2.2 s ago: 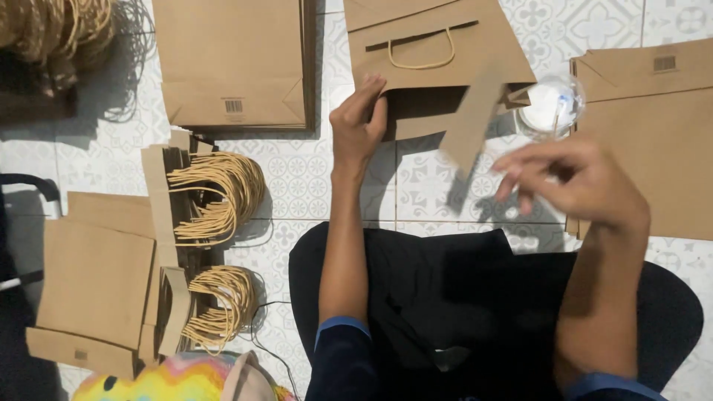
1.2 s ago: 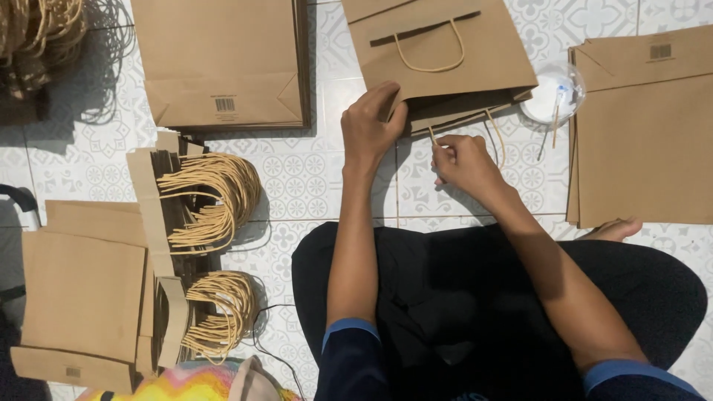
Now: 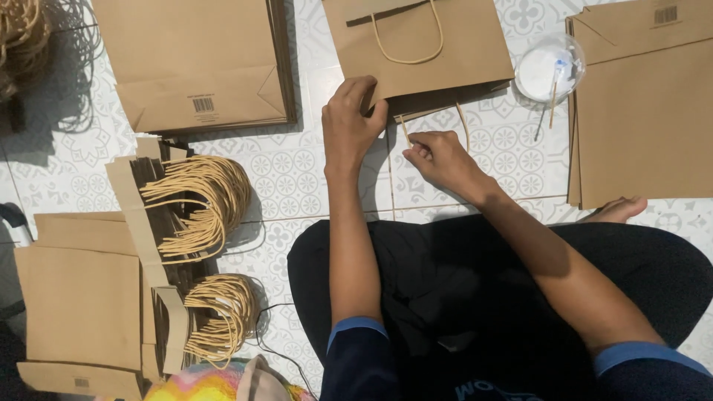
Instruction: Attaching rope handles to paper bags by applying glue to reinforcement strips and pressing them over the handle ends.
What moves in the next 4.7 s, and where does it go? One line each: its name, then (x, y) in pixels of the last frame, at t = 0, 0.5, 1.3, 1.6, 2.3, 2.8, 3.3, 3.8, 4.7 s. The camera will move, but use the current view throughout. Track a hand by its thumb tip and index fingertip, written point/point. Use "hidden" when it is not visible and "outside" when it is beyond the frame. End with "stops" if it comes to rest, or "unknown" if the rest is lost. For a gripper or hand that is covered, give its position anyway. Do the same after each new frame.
brown paper bag: (414, 33) (417, 34) (421, 35) (420, 35) (420, 33) (419, 31) (418, 33) (419, 20) (419, 20)
rope handle with paper strip: (433, 126) (435, 130) (438, 133) (438, 133) (437, 132) (439, 132) (441, 134) (457, 135) (457, 135)
left hand: (377, 102)/(375, 81) (381, 112)/(381, 87) (385, 113)/(383, 88) (385, 114)/(383, 89) (385, 116)/(384, 91) (386, 116)/(381, 91) (405, 112)/(389, 107) (390, 108)/(383, 97) (387, 104)/(374, 78)
right hand: (413, 154)/(409, 140) (421, 167)/(425, 143) (442, 170)/(443, 174) (441, 168)/(443, 174) (442, 172)/(441, 172) (441, 168)/(445, 171) (431, 144)/(434, 145) (391, 128)/(398, 95) (440, 112)/(453, 78)

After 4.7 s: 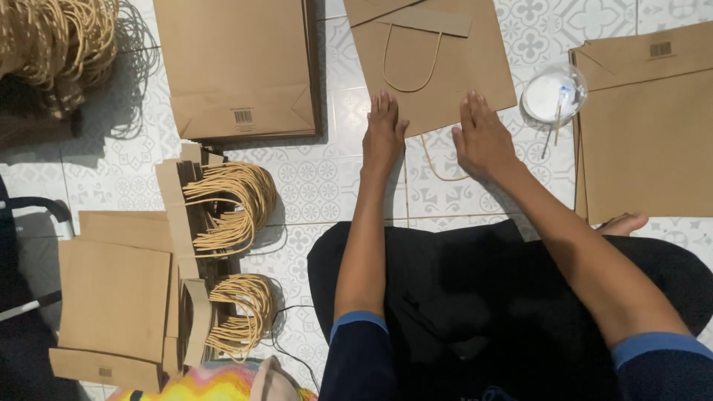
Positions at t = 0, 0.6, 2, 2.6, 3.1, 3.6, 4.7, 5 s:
rope handle with paper strip: (413, 48) (413, 48) (413, 48) (413, 48) (467, 50) (474, 56) (476, 76) (493, 79)
blue-tipped glue brush: (559, 115) (559, 115) (559, 115) (559, 115) (559, 115) (567, 107) (598, 81) (594, 80)
left hand: (404, 121)/(394, 98) (418, 130)/(410, 101) (391, 122)/(399, 99) (435, 127)/(401, 97) (424, 104)/(407, 117) (416, 107)/(408, 82) (410, 108)/(413, 104) (436, 100)/(443, 104)
right hand: (454, 129)/(465, 99) (429, 148)/(422, 111) (467, 136)/(461, 102) (497, 160)/(498, 149) (572, 161)/(561, 126) (558, 130)/(562, 124) (602, 80)/(612, 68) (604, 77)/(609, 70)

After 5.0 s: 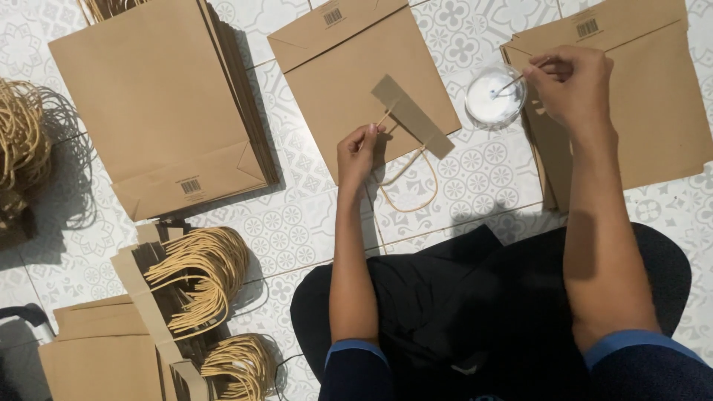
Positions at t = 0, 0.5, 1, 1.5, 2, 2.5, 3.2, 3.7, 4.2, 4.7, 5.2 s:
rope handle with paper strip: (397, 134) (369, 121) (381, 130) (415, 124) (421, 123) (419, 125) (420, 125) (420, 125) (420, 125) (418, 123) (412, 122)
blue-tipped glue brush: (521, 77) (527, 77) (533, 70) (457, 82) (451, 85) (479, 70) (452, 85) (443, 88) (442, 90) (440, 88) (533, 65)
left hand: (374, 127)/(383, 127) (356, 122)/(381, 114) (356, 126)/(371, 123) (374, 124)/(388, 116) (385, 124)/(393, 108) (381, 126)/(392, 117) (385, 125)/(396, 117) (386, 125)/(397, 116) (385, 125)/(396, 116) (384, 126)/(394, 113) (374, 128)/(381, 113)
right hand: (531, 72)/(533, 64) (555, 63)/(560, 51) (578, 40)/(590, 27) (482, 73)/(489, 46) (468, 81)/(472, 58) (501, 61)/(509, 43) (468, 78)/(473, 58) (457, 80)/(462, 61) (454, 84)/(457, 64) (454, 81)/(457, 63) (553, 52)/(555, 37)

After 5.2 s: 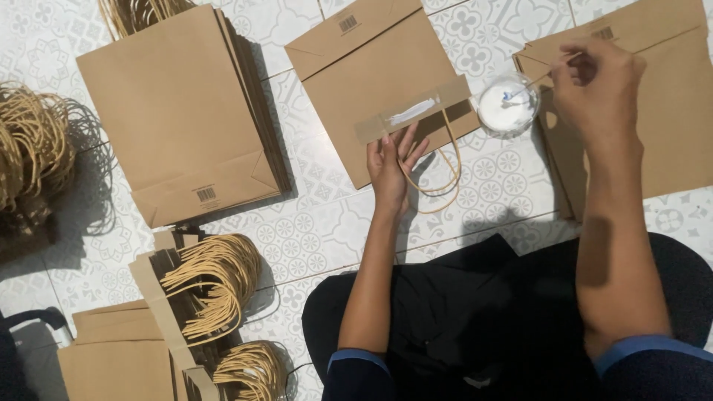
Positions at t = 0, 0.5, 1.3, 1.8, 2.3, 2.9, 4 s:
blue-tipped glue brush: (540, 78) (527, 87) (426, 108) (424, 112) (434, 110) (444, 104) (465, 95)
left hand: (384, 138)/(391, 124) (385, 137)/(394, 128) (390, 136)/(400, 131) (394, 135)/(403, 133) (393, 137)/(402, 135) (394, 138)/(404, 140) (390, 138)/(399, 141)
right hand: (560, 66)/(562, 51) (548, 80)/(546, 65) (446, 105)/(449, 83) (435, 108)/(441, 90) (448, 103)/(447, 84) (463, 94)/(467, 72) (477, 84)/(481, 66)

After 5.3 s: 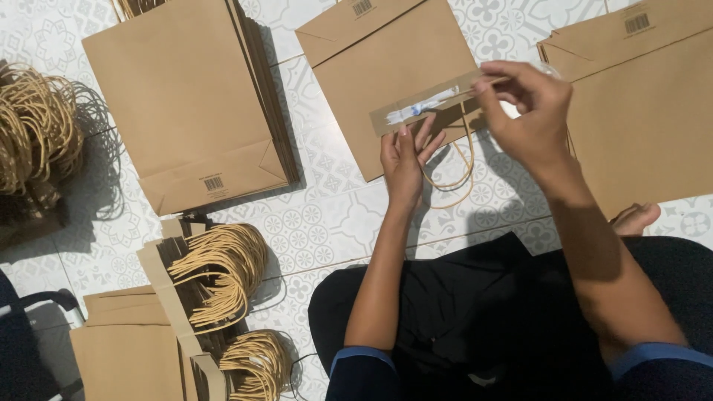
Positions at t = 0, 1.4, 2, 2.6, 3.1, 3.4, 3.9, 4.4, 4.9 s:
blue-tipped glue brush: (460, 95) (551, 84) (558, 86) (531, 65) (522, 67) (518, 71) (517, 70) (511, 74) (452, 107)
right hand: (478, 86)/(484, 64) (564, 74)/(567, 61) (573, 73)/(574, 62) (549, 52)/(560, 37) (541, 55)/(550, 37) (530, 60)/(540, 45) (532, 59)/(538, 47) (516, 66)/(521, 54) (466, 98)/(469, 86)

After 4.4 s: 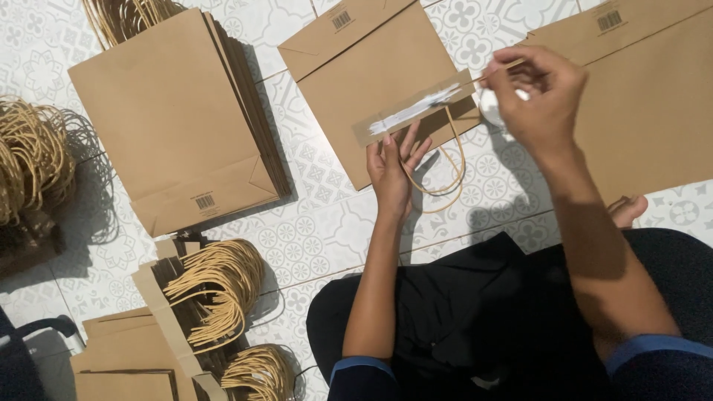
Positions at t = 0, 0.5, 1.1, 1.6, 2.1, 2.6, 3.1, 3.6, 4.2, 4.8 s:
brown paper bag: (379, 84) (379, 84) (379, 84) (379, 84) (377, 78) (376, 56) (374, 68) (380, 70) (392, 66) (393, 62)
rope handle with paper strip: (435, 185) (435, 185) (435, 185) (435, 185) (435, 185) (391, 160) (350, 176) (364, 173) (408, 167) (418, 166)
rope handle with paper strip: (423, 133) (426, 135) (420, 133) (453, 88) (509, 68) (530, 61) (541, 54) (540, 51) (533, 54) (526, 57)
blue-tipped glue brush: (485, 77) (429, 112) (507, 75) stops
left hand: (386, 139)/(394, 128) (399, 140)/(407, 136) (378, 140)/(388, 132) (389, 152)/(379, 132) (397, 178)/(397, 163) (361, 156)/(357, 135) (391, 158)/(377, 150) (327, 170)/(331, 139) (376, 172)/(381, 167) (383, 158)/(397, 132)
right hand: (493, 67)/(497, 55) (446, 101)/(448, 89) (554, 65)/(570, 34) (470, 87)/(457, 88) (517, 62)/(509, 60) (539, 50)/(530, 49) (547, 37)/(539, 37) (543, 36)/(534, 37) (538, 42)/(529, 42) (532, 48)/(524, 48)

